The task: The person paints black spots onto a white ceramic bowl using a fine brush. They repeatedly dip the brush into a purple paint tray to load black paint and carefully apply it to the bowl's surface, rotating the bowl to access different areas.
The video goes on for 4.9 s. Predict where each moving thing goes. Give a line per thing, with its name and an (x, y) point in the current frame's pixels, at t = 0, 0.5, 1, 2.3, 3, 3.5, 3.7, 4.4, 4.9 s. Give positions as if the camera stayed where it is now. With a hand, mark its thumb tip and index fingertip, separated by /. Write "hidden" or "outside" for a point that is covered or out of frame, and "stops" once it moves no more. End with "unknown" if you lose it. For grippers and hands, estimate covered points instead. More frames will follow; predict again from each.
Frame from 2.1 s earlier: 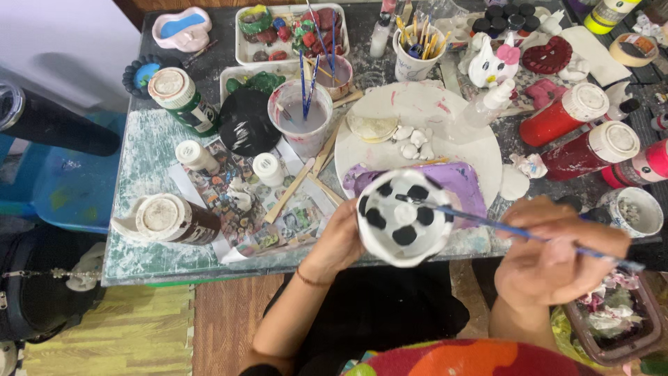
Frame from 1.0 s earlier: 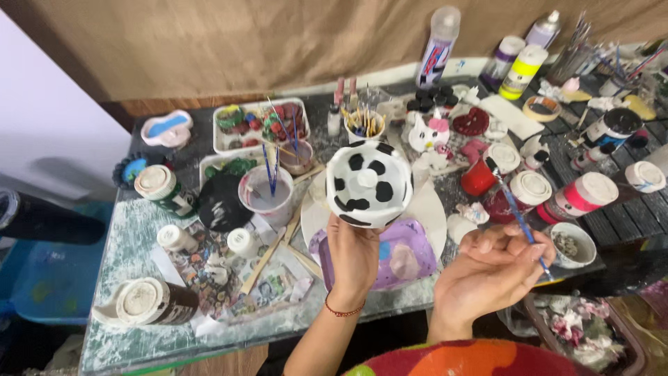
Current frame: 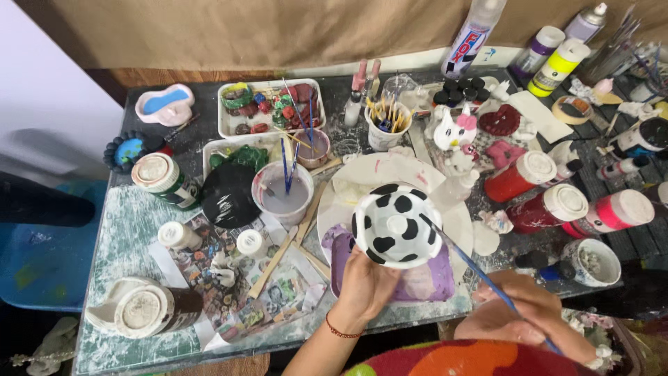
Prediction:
white ceramic bowl with black spots: (398, 226) (399, 235) (410, 241) stops
fine blue paintbrush: (491, 284) (462, 290) (457, 290) (465, 292) stops
left hand: (380, 238)/(390, 220) (381, 243)/(397, 227) (389, 248)/(400, 228) stops
right hand: (546, 309)/(539, 299) (491, 331)/(494, 320) (472, 318)/(478, 308) (477, 319)/(485, 309) (485, 332)/(495, 323) (472, 311)/(478, 302) (469, 308)/(478, 300) (472, 309)/(482, 305) (473, 306)/(476, 300)

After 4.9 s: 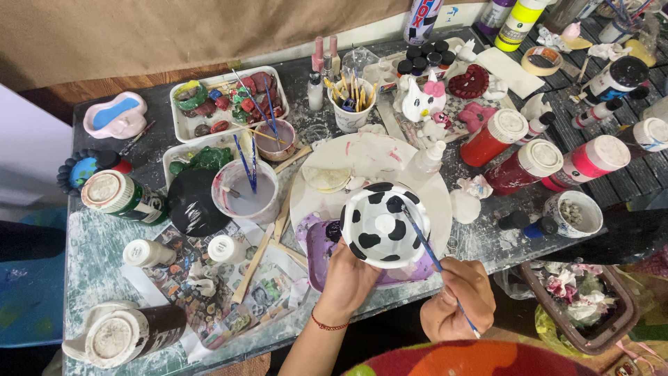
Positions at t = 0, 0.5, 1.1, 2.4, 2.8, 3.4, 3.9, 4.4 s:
fine blue paintbrush: (440, 270) (440, 272) (440, 272) (437, 272) (439, 272) (439, 273) (455, 279) (492, 306)
right hand: (450, 283)/(453, 276) (459, 306)/(460, 294) (451, 284)/(455, 277) (449, 284)/(451, 276) (450, 285)/(455, 276) (450, 284)/(452, 275) (453, 312)/(452, 296) (494, 330)/(478, 309)

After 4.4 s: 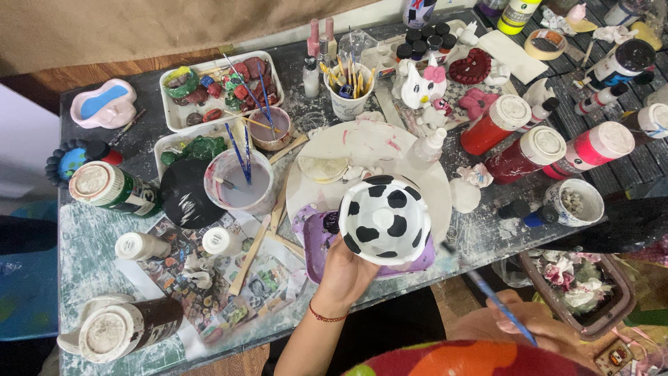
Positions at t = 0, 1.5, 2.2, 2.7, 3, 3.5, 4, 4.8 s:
white ceramic bowl with black spots: (384, 219) (395, 221) stops
fine blue paintbrush: (491, 296) (441, 279) (440, 282) (446, 284) (443, 279) (436, 281) (437, 282) (441, 284)
right hand: (493, 319)/(477, 299) (450, 299)/(461, 305) (453, 301)/(460, 298) (456, 306)/(468, 304) (453, 304)/(462, 303) (453, 305)/(456, 300) (451, 305)/(457, 299) (458, 307)/(464, 303)

